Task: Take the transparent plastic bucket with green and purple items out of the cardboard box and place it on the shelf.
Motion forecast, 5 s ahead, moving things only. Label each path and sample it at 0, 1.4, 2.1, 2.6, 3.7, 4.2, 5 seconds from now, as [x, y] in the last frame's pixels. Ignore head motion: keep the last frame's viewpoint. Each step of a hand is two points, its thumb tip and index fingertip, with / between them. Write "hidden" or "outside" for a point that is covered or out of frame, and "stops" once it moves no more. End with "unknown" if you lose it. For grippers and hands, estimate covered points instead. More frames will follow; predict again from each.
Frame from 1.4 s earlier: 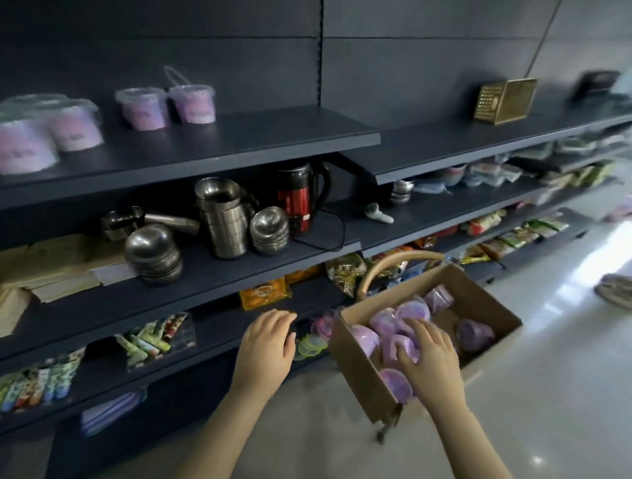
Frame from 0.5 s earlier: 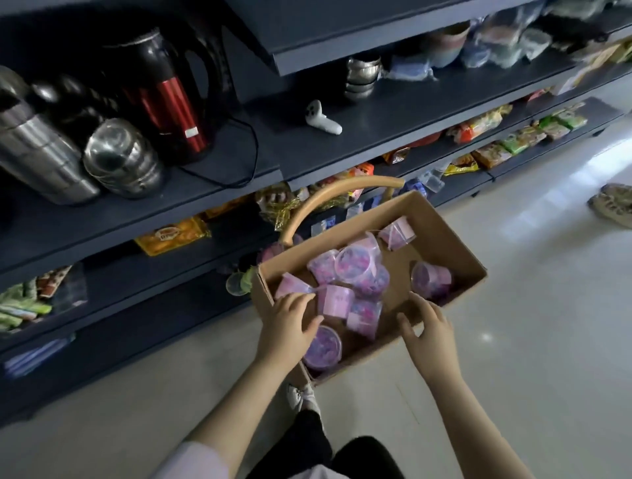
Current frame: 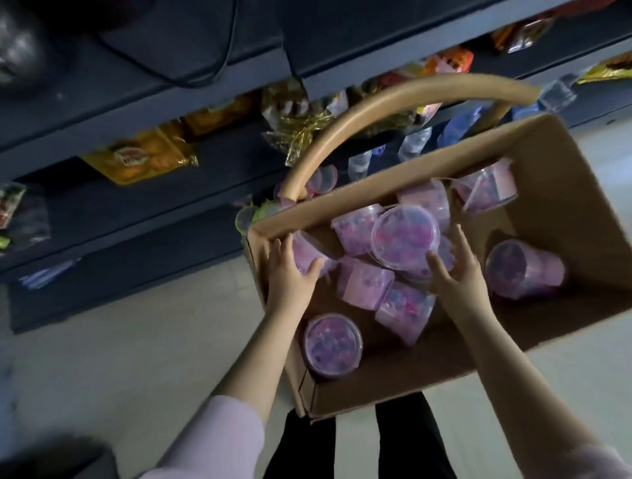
clear bucket of pink-purple pods: [309, 254] [204, 208] hidden hidden hidden hidden hidden
clear bucket of pink-purple pods: [405, 238] outside hidden hidden hidden hidden hidden

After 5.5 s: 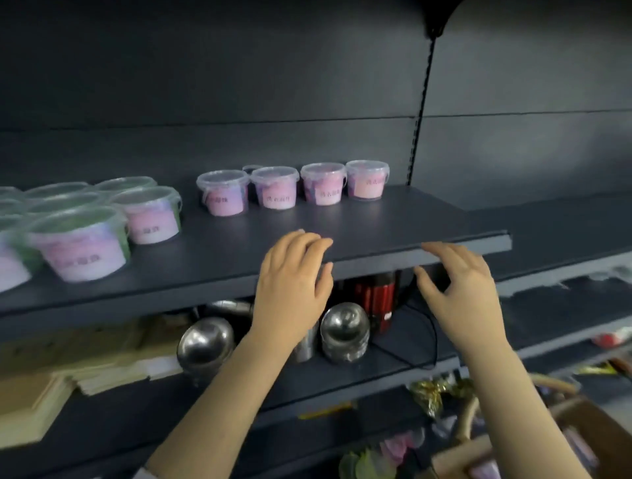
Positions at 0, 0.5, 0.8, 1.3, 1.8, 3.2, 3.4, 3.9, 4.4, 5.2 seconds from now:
clear bucket of pink-purple pods: hidden outside outside outside outside outside outside outside [339, 347] [264, 204]
clear bucket of pink-purple pods: hidden [536, 467] [536, 467] [536, 467] [536, 467] [582, 465] [593, 473] outside [445, 292] [318, 199]
left hand: [324, 264]/[322, 244] outside outside outside outside outside outside outside [341, 337]/[336, 307] [262, 204]/[262, 195]
right hand: [420, 271]/[423, 249] outside outside outside outside [606, 467]/[597, 452] [623, 477]/[607, 452] outside [474, 288]/[458, 256] [321, 199]/[313, 188]

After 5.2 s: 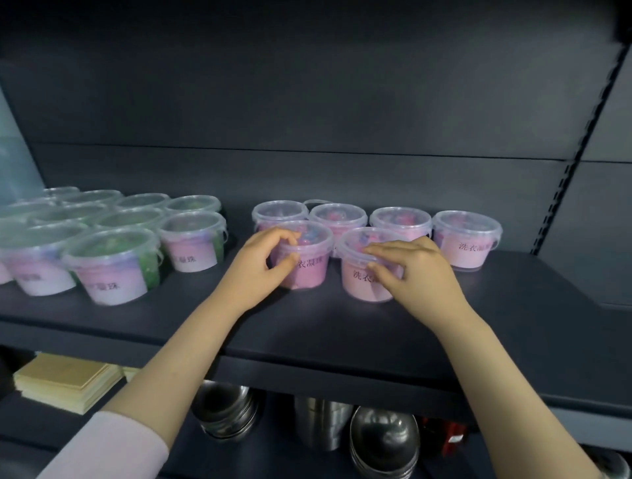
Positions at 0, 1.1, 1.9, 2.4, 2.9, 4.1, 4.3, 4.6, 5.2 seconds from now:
clear bucket of pink-purple pods: [371, 264] [366, 256] stops
left hand: [296, 257]/[297, 246] [281, 248]/[281, 242] [275, 369]/[292, 327] outside unknown
right hand: [373, 266]/[366, 249] [372, 260]/[371, 245] [437, 450]/[466, 402] unknown

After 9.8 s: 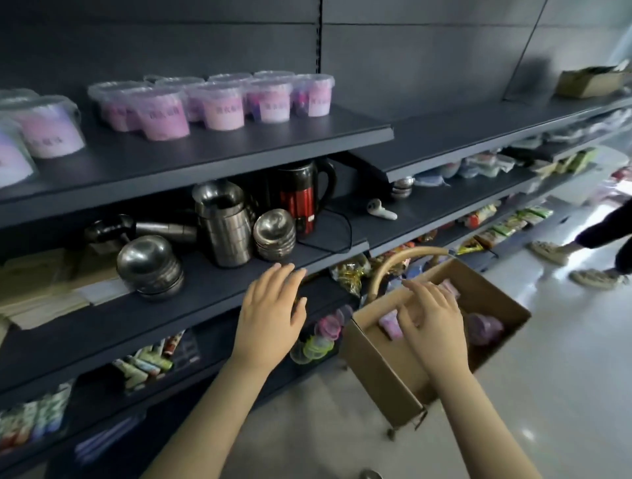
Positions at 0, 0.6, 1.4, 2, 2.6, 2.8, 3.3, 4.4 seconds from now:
clear bucket of pink-purple pods: [391, 325] [391, 325] [391, 325] [400, 325] [398, 339] [406, 335] [419, 329] [194, 132]
clear bucket of pink-purple pods: [483, 329] [483, 329] [483, 329] [481, 326] [477, 325] [473, 317] [463, 302] [272, 111]
left hand: [301, 300]/[298, 271] [484, 364]/[465, 341] [435, 317]/[424, 305] [410, 317]/[396, 305] [407, 332]/[397, 327] [415, 326]/[404, 322] [429, 331]/[422, 313] [204, 140]/[188, 116]
right hand: [403, 307]/[406, 286] [598, 371]/[599, 349] [508, 315]/[510, 308] [476, 322]/[473, 314] [476, 322]/[467, 313] [476, 316]/[471, 306] [481, 284]/[471, 278] [292, 95]/[291, 90]

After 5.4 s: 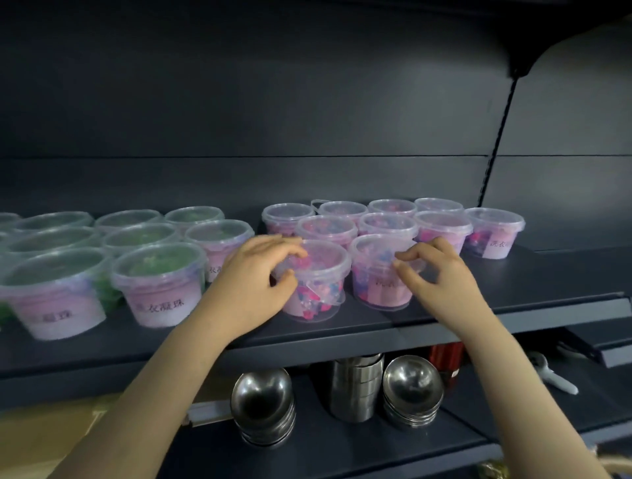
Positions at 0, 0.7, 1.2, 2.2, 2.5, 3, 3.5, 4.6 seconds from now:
clear bucket of pink-purple pods: [313, 279] [317, 270] [314, 272] [351, 313] [351, 313] hidden hidden hidden
clear bucket of pink-purple pods: [385, 271] [385, 266] [387, 265] [439, 300] hidden hidden hidden hidden
left hand: [291, 266]/[310, 248] [311, 271]/[313, 250] [307, 272]/[310, 251] outside outside outside outside outside
right hand: [394, 264]/[394, 263] [396, 264]/[391, 257] [389, 270]/[386, 257] outside unknown

